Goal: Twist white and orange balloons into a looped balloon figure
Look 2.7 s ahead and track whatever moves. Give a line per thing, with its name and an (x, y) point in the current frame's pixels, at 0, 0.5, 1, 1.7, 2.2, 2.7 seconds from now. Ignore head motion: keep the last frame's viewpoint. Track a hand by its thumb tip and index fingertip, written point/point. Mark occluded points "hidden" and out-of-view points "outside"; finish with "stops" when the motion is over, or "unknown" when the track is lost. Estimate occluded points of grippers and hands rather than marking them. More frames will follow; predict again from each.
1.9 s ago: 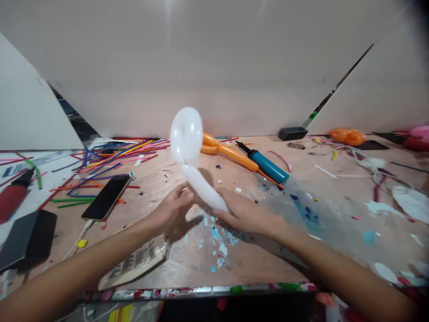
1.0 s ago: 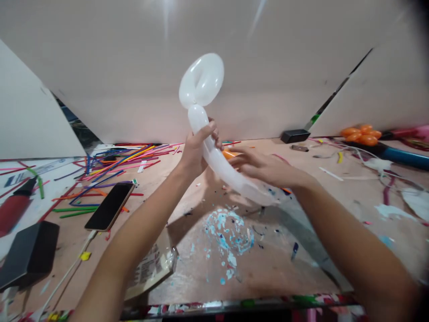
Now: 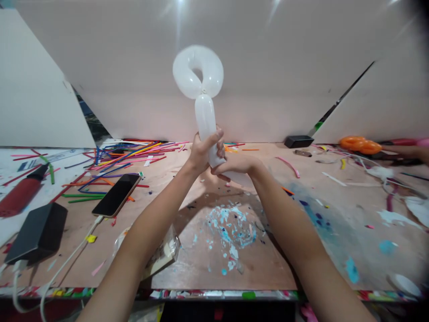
long white balloon: (204, 109) (198, 114) (194, 111) (208, 140) (221, 158) (225, 151)
left hand: (226, 129)/(218, 134) (216, 127)/(212, 132) (192, 107)/(202, 112) (201, 148)/(203, 142) (205, 157)/(218, 143) (214, 160)/(225, 136)
right hand: (212, 174)/(224, 176) (214, 178)/(216, 178) (211, 174)/(217, 177) (235, 145)/(228, 135) (229, 152)/(229, 144) (218, 154)/(215, 144)

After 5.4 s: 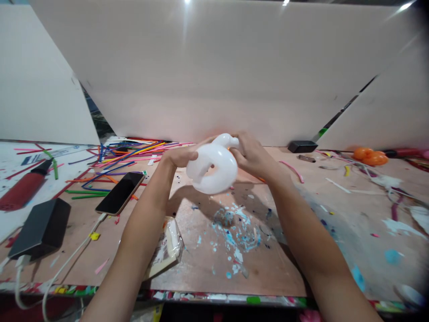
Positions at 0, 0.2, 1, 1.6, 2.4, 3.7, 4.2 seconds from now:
long white balloon: (216, 164) (203, 167) (207, 166) (209, 158) (219, 142) (226, 164) (221, 164)
right hand: (233, 150)/(227, 142) (234, 146)/(234, 138) (235, 144)/(246, 128) (234, 148)/(240, 142) (251, 145)/(235, 150) (250, 125)/(225, 135) (244, 133)/(247, 109)

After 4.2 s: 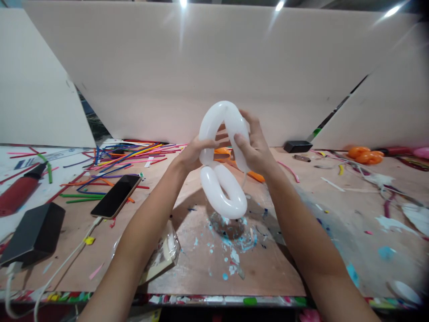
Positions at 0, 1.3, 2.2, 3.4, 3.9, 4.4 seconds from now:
long white balloon: (216, 165) (220, 161) (207, 156) (211, 139) (212, 143) (210, 151)
left hand: (220, 145)/(231, 125) (227, 139)/(235, 134) (216, 132)/(226, 127) (221, 127)/(214, 131) (222, 132)/(218, 133) (222, 135)/(224, 128)
right hand: (237, 135)/(239, 110) (229, 141)/(222, 119) (218, 153)/(221, 166) (224, 150)/(226, 148) (222, 153)/(225, 151) (223, 153)/(215, 154)

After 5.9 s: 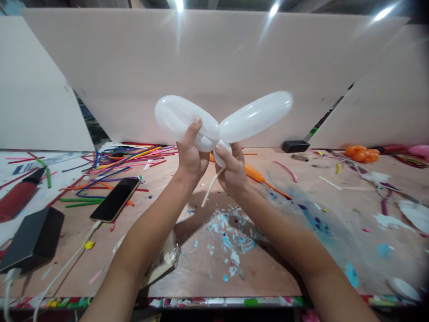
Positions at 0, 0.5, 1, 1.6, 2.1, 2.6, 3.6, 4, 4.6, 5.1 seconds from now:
long white balloon: (219, 130) (206, 164) (219, 149) (217, 146) (218, 150) (220, 148) (218, 143) (219, 140) (208, 107) (201, 106)
left hand: (201, 111)/(205, 114) (194, 134)/(203, 125) (232, 157)/(226, 135) (226, 153)/(222, 138) (223, 143)/(220, 143) (223, 146)/(223, 142) (218, 144)/(220, 141) (219, 139)/(214, 128) (205, 143)/(208, 137) (195, 126)/(193, 127)
right hand: (212, 145)/(211, 135) (211, 165)/(209, 161) (222, 163)/(221, 161) (219, 160)/(224, 161) (218, 154)/(218, 151) (219, 147)/(216, 149) (224, 144)/(221, 149) (227, 134)/(230, 153) (230, 140)/(237, 131) (257, 122)/(247, 132)

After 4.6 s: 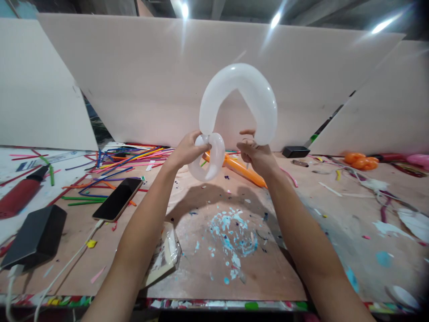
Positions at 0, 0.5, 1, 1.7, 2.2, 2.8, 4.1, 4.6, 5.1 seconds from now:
long white balloon: (213, 112) (207, 111) (220, 134) (223, 139) (221, 164) (218, 176) (238, 147) (229, 145) (221, 169)
left hand: (209, 146)/(211, 140) (200, 130)/(197, 130) (217, 130)/(221, 139) (226, 142)/(225, 136) (213, 128)/(224, 134) (226, 164)/(227, 155) (210, 152)/(212, 145) (227, 148)/(217, 109) (222, 168)/(224, 149)
right hand: (234, 144)/(240, 135) (261, 128)/(250, 137) (237, 138)/(224, 146) (232, 140)/(225, 139) (225, 155)/(228, 148) (225, 151)/(217, 139) (252, 148)/(255, 126) (238, 168)/(230, 153) (223, 163)/(227, 144)

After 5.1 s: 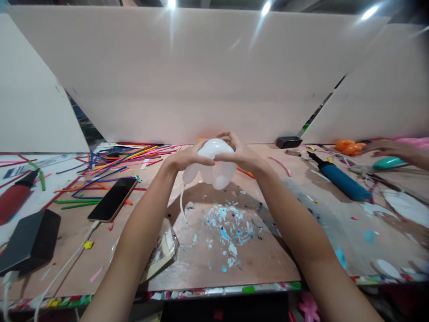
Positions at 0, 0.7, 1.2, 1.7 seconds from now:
long white balloon: (214, 163) (222, 137) (227, 140) (226, 138)
left hand: (215, 161)/(217, 143) (229, 151)/(218, 127) (233, 145)/(225, 136) (228, 145)/(217, 129)
right hand: (216, 156)/(219, 137) (226, 142)/(233, 117) (232, 129)/(236, 116) (231, 131)/(240, 117)

